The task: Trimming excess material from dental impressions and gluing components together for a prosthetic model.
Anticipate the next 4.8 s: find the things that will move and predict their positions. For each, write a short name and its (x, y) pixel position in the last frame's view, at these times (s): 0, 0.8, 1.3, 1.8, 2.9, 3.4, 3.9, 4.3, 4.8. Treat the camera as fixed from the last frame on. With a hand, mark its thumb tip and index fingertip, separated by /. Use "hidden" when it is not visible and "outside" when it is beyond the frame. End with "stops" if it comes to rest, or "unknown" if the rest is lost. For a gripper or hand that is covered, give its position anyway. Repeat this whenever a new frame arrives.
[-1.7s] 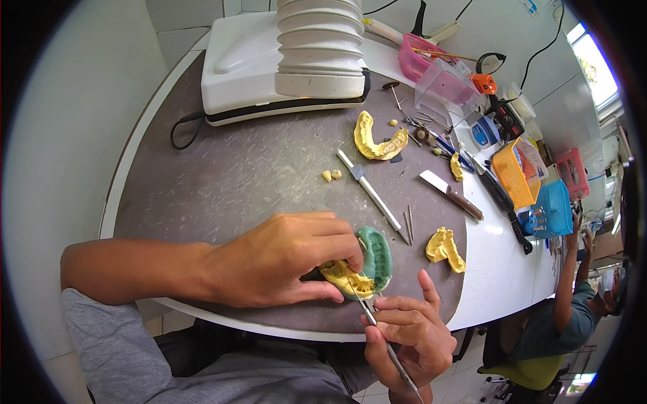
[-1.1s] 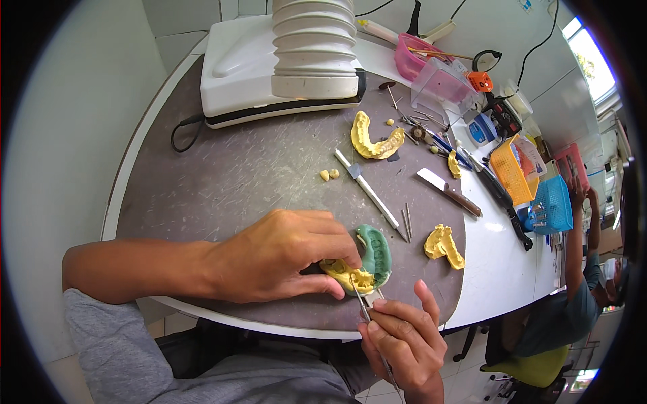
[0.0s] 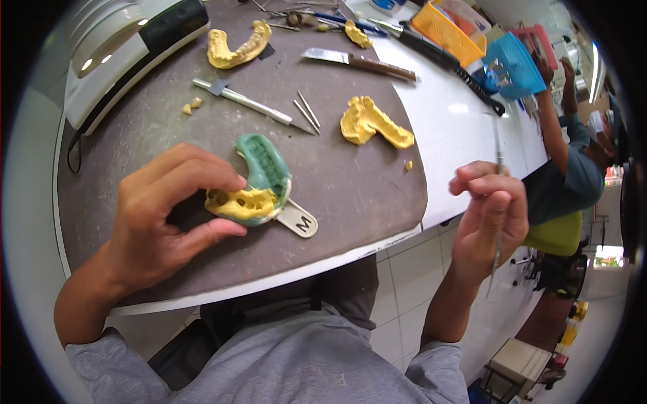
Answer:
green impression tray with yellow plaster: (259, 190) (244, 179) (247, 176) (168, 141) (141, 128) stops
thin metal dental carver: (499, 202) (519, 274) (520, 174) (430, 108) (420, 108) stops
yellow plaster dental cast: (372, 119) (372, 119) (372, 119) (372, 119) (308, 142) (300, 138) (294, 143) (298, 150) (299, 154)
small yellow plaster tooth fragment: (408, 165) (408, 165) (408, 165) (408, 165) (408, 165) (408, 165) (412, 177) (373, 177) (335, 175)
left hand: (246, 237)/(232, 185) (226, 212)/(224, 172) (236, 222)/(220, 176) (169, 184)/(144, 140) (276, 150)/(305, 119) (290, 154)/(310, 114) (282, 165)/(303, 117) (284, 169)/(307, 120) (288, 179)/(313, 125)
right hand: (501, 196)/(471, 181) (525, 266)/(532, 234) (505, 174)/(515, 150) (444, 130)/(443, 119) (354, 143)/(354, 110) (429, 161)/(428, 155) (413, 180)/(416, 170) (372, 182)/(378, 163) (335, 183)/(348, 153)

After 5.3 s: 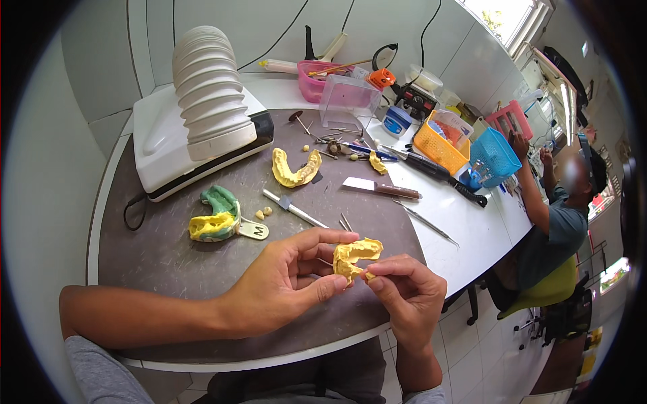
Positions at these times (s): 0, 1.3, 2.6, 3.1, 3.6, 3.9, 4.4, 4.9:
left hand: (347, 286)/(356, 239) (348, 291)/(355, 245) (349, 294)/(355, 247) (346, 294)/(351, 248) stops
right hand: (369, 282)/(371, 266) (359, 282)/(363, 272) (362, 281)/(365, 277) (361, 282)/(366, 279) (363, 279)/(364, 281) (361, 281)/(363, 280) (364, 284)/(363, 272) (363, 285)/(363, 273)

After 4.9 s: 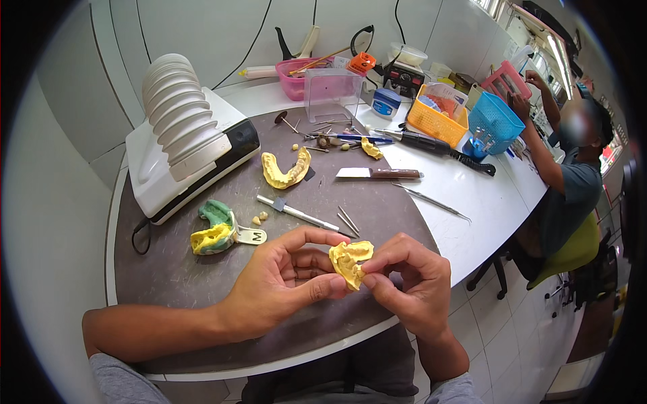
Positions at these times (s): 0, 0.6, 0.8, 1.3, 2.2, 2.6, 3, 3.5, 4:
yellow plaster dental cast: (349, 261) (347, 261) (349, 261) (349, 261) (343, 259) (342, 256) (344, 261) (333, 265) (327, 259)
small yellow plaster tooth fragment: (361, 274) (359, 275) (360, 275) (360, 277) (366, 276) (359, 278) (359, 280) (369, 284) (343, 297)
left hand: (343, 286)/(345, 242) (343, 286)/(345, 241) (343, 286)/(345, 242) (343, 287)/(345, 241) (341, 285)/(343, 239) (339, 288)/(337, 241) (344, 291)/(343, 244) (328, 306)/(332, 264) (329, 307)/(330, 282)
right hand: (367, 278)/(364, 265) (363, 281)/(364, 269) (364, 280)/(364, 267) (365, 281)/(363, 269) (372, 280)/(372, 266) (365, 285)/(366, 270) (362, 285)/(372, 275) (372, 283)/(373, 274) (351, 297)/(356, 287)

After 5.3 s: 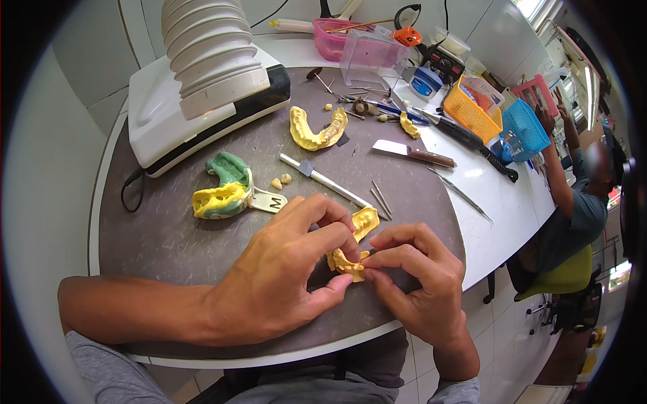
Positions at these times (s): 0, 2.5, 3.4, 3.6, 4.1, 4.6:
small yellow plaster tooth fragment: (362, 267) (364, 255) stops

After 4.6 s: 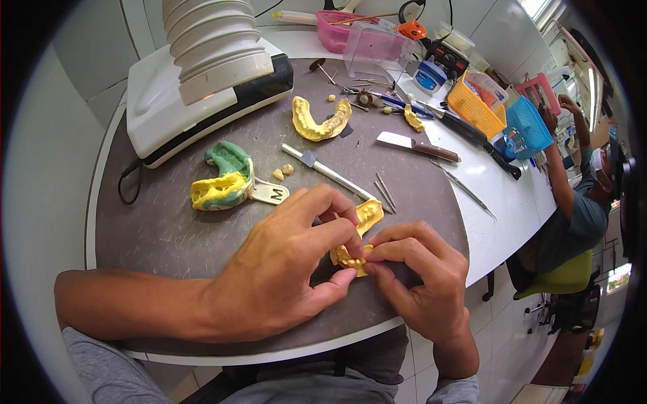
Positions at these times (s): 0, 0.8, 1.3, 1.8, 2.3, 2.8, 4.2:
orange and white glue box: (411, 30) (411, 30) (411, 30) (411, 30) (411, 30) (404, 34) (418, 49)
right hand: (372, 264)/(376, 252) (367, 266)/(376, 257) (364, 267)/(371, 257) (439, 214)/(445, 207) (474, 80)/(473, 84) (420, 31)/(421, 30) outside

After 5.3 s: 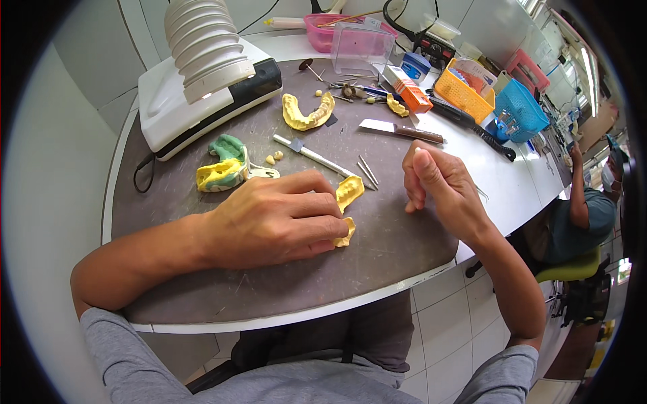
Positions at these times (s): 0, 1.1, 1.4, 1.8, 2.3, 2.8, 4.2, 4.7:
small white glue bottle: hidden (417, 188) (432, 179) (444, 182) (451, 196) (424, 239) (409, 233) (408, 234)
white conical glue cap: hidden (393, 172) (399, 166) (405, 163) (399, 173) stops
left hand: (331, 244)/(339, 229) (333, 242)/(340, 230) (334, 241)/(341, 229) (332, 244)/(340, 230) (335, 242)/(343, 228) (329, 242)/(337, 228) (329, 234)/(341, 209) (331, 235)/(343, 211)
right hand: (416, 148)/(423, 188) (399, 184)/(398, 162) (424, 186)/(415, 153) (431, 189)/(430, 166) (442, 197)/(430, 182) (413, 251)/(411, 221) (402, 239)/(410, 223) (398, 242)/(413, 228)

